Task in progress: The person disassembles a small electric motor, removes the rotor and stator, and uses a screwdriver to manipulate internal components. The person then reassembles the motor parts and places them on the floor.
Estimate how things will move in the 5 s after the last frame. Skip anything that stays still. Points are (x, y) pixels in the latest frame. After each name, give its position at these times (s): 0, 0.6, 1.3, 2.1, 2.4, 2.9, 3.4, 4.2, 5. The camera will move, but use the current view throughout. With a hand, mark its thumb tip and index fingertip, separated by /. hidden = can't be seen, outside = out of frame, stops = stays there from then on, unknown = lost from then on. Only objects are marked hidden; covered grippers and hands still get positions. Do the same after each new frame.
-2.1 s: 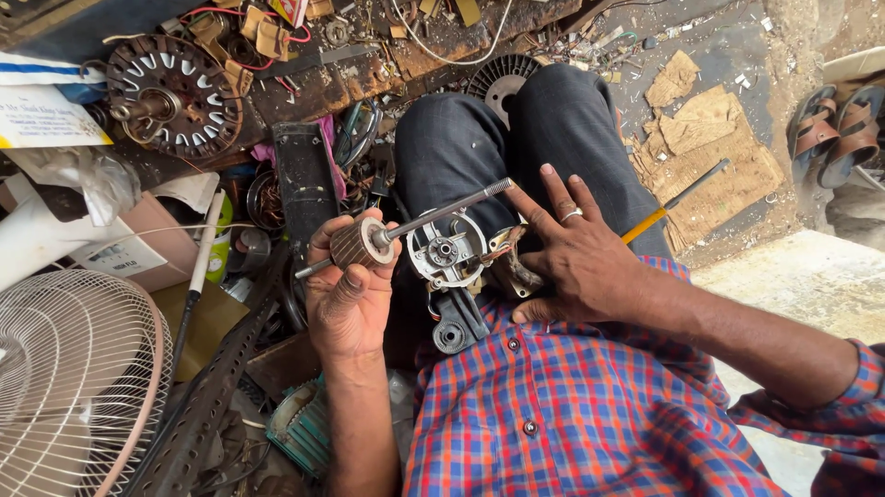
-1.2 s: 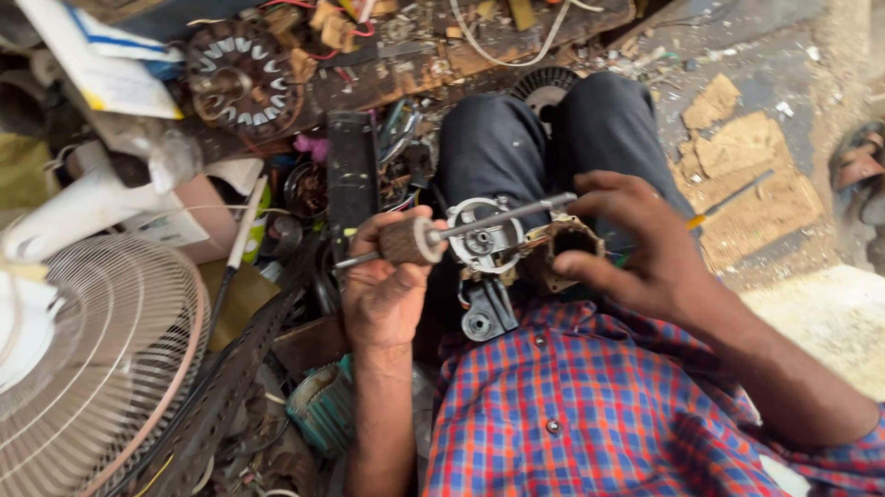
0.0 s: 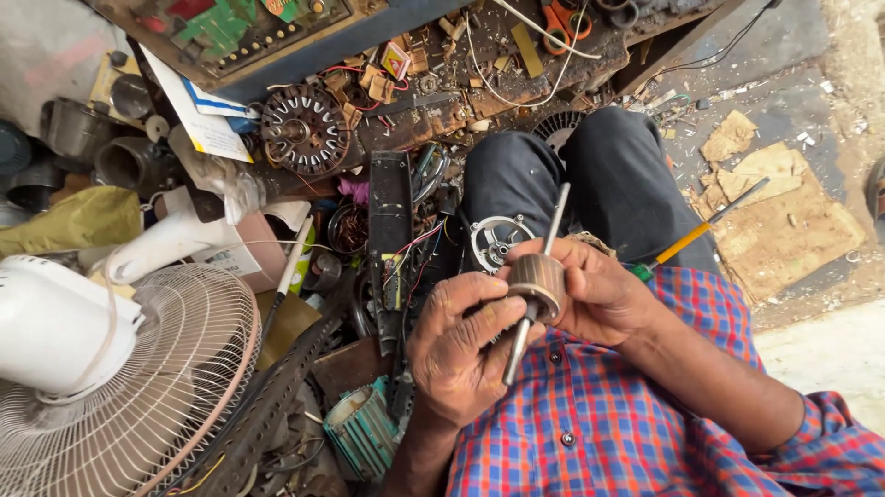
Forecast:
metal motor rotor with shaft: (536, 286) (519, 263) (518, 222) (551, 254) (535, 273) (533, 284) (537, 285) (571, 216) (576, 210)
small metal bushing: hidden hidden hidden (483, 269) (485, 256) (491, 264) (484, 260) (493, 289) (492, 274)
left hand: (545, 330)/(522, 302) (503, 301)/(474, 278) (493, 237)/(496, 247) (486, 289)/(477, 261) (485, 271)/(474, 254) (484, 280)/(479, 256) (474, 274)/(473, 247) (498, 299)/(487, 277) (511, 282)/(482, 265)
right hand: (575, 269)/(513, 254) (552, 284)/(526, 228) (570, 147)/(519, 187) (547, 187)/(538, 219) (504, 263)/(495, 250) (514, 262)/(495, 251) (517, 255)/(498, 245) (614, 134)/(571, 165) (634, 130)/(583, 161)

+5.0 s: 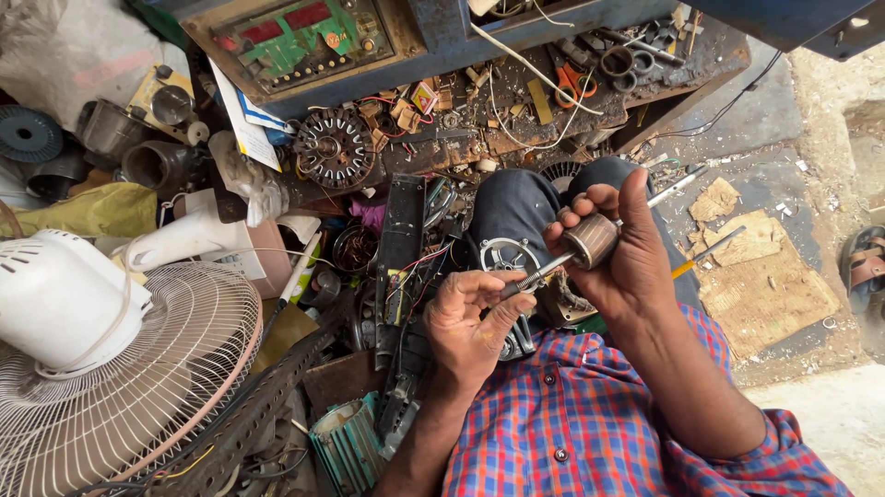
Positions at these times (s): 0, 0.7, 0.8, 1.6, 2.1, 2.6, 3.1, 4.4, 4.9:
metal motor rotor with shaft: (590, 240) (569, 251) (554, 262) (552, 260) (520, 239) (526, 273) (527, 299) (490, 294) (474, 297)
small metal bushing: (509, 291) (529, 276) hidden hidden hidden hidden (551, 295) hidden (628, 253)
left hand: (527, 300)/(501, 282) (531, 285)/(519, 273) (538, 289)/(523, 272) (537, 278)/(524, 261) (525, 273)/(509, 223) (531, 311)/(517, 255) (526, 338)/(514, 277) (488, 326)/(476, 275) (476, 329)/(460, 278)
right hand: (649, 174)/(601, 197) (624, 192)/(576, 218) (610, 195)/(562, 225) (614, 205)/(557, 231) (565, 223)/(527, 199) (561, 281)/(554, 259) (560, 305)/(554, 280) (693, 240)/(679, 218) (622, 272)/(625, 238)

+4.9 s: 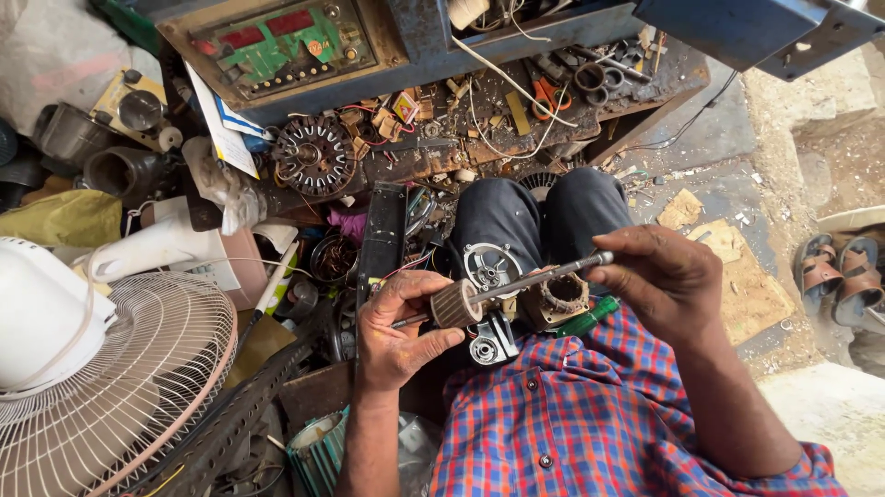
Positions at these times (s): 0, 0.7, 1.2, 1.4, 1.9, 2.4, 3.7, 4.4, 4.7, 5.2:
metal motor rotor with shaft: (456, 304) (447, 314) (463, 312) (485, 309) (478, 305) (451, 284) (457, 295) (457, 287) (492, 311) (492, 315)
small metal bushing: (604, 258) (560, 284) (530, 301) (509, 306) (500, 297) (466, 272) (474, 284) (474, 277) (518, 307) (515, 313)
left hand: (458, 335)/(442, 285) (449, 341)/(436, 293) (464, 342)/(452, 292) (483, 342)/(470, 291) (481, 341)/(464, 287) (450, 314)/(437, 268) (454, 318)/(442, 273) (454, 316)/(444, 268) (492, 346)/(481, 293) (492, 354)/(478, 296)
right hand: (599, 276)/(601, 243) (586, 302)/(586, 274) (553, 311)/(545, 284) (517, 321)/(513, 295) (519, 307)/(515, 292) (558, 398)/(571, 357) (573, 352)/(569, 320) (553, 310)/(539, 283) (523, 319)/(516, 294) (531, 320)/(526, 300)

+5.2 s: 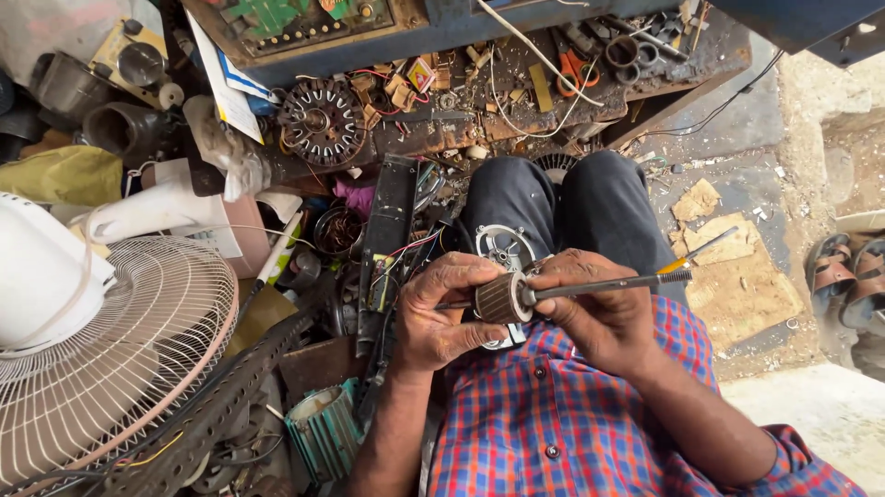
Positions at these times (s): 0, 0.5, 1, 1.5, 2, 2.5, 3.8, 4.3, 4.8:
metal motor rotor with shaft: (505, 298) (477, 280) (463, 285) (452, 282) (449, 264) (445, 258) hidden hidden outside
motor stator with copper windings: (560, 292) (560, 292) (564, 284) (557, 285) (553, 289) (550, 302) (576, 293) (582, 291) (576, 305)
left hand: (502, 338)/(491, 277) (481, 310)/(459, 263) (463, 313)/(447, 268) (440, 304)/(440, 261) (414, 274)/(454, 248) (436, 277)/(451, 230) unknown
right hand: (545, 305)/(541, 284) (602, 244)/(606, 220) (574, 271)/(575, 258) (578, 264)/(569, 251) (576, 269)/(571, 256) (571, 286)/(574, 260) (581, 283)/(562, 250) stops

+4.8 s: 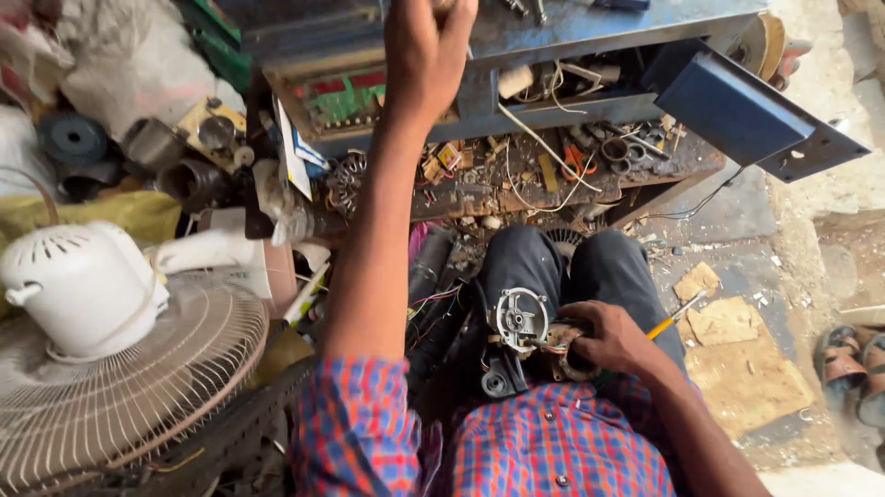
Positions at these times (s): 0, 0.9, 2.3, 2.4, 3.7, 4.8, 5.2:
metal motor rotor with shaft: (442, 6) (393, 380) hidden hidden hidden (509, 339) (528, 314)
motor stator with copper windings: (573, 349) (563, 351) (578, 332) (574, 328) (588, 354) (570, 347) (559, 350)
left hand: outside (414, 393)/(391, 358) (553, 365)/(556, 334) (562, 363)/(563, 329) (559, 360)/(554, 354) (503, 364)/(502, 309) (524, 344)/(515, 298)
right hand: (576, 338)/(561, 307) (566, 354)/(554, 315) (576, 317)/(557, 316) (575, 318)/(557, 317) (575, 317)/(555, 317) (582, 312)/(560, 315) (558, 321)/(557, 319)

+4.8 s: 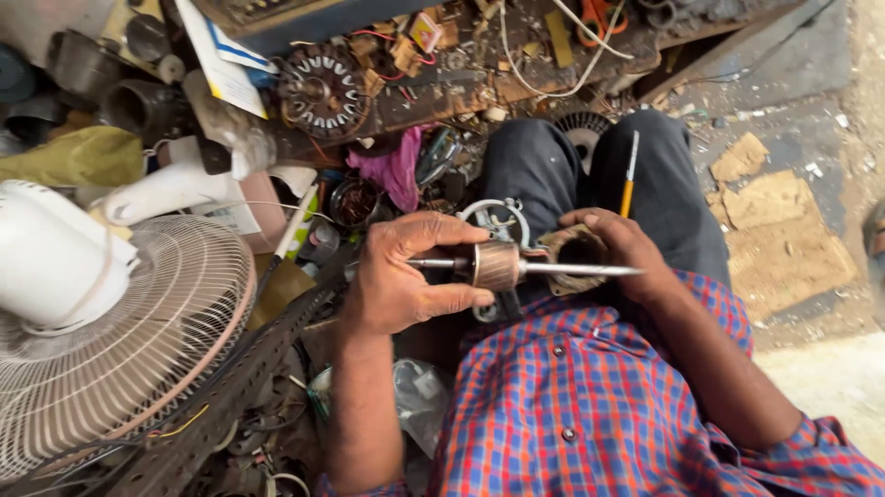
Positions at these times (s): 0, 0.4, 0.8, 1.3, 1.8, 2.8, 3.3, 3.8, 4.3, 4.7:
metal motor rotor with shaft: (495, 265) (519, 232) (539, 224) (553, 225) (559, 215) (566, 222) (570, 222) (572, 233) (577, 228) (637, 170)
small metal bushing: hidden hidden hidden (526, 236) hidden hidden hidden hidden (543, 240) (510, 217)
left hand: (490, 294)/(484, 231) (515, 267)/(503, 213) (540, 258)/(521, 203) (553, 260)/(524, 212) (532, 232)/(525, 209) (546, 237)/(532, 221) (545, 239)/(532, 228) (539, 236)/(525, 261) (532, 231)/(525, 265) (502, 211)/(511, 201)
right hand: (588, 216)/(562, 221) (560, 228)/(559, 225) (570, 219)/(564, 210) (576, 238)/(555, 197) (578, 231)/(569, 187) (580, 234)/(575, 191) (584, 243)/(578, 195) (596, 255)/(589, 203) (598, 250)/(592, 200) (660, 177)/(652, 141)

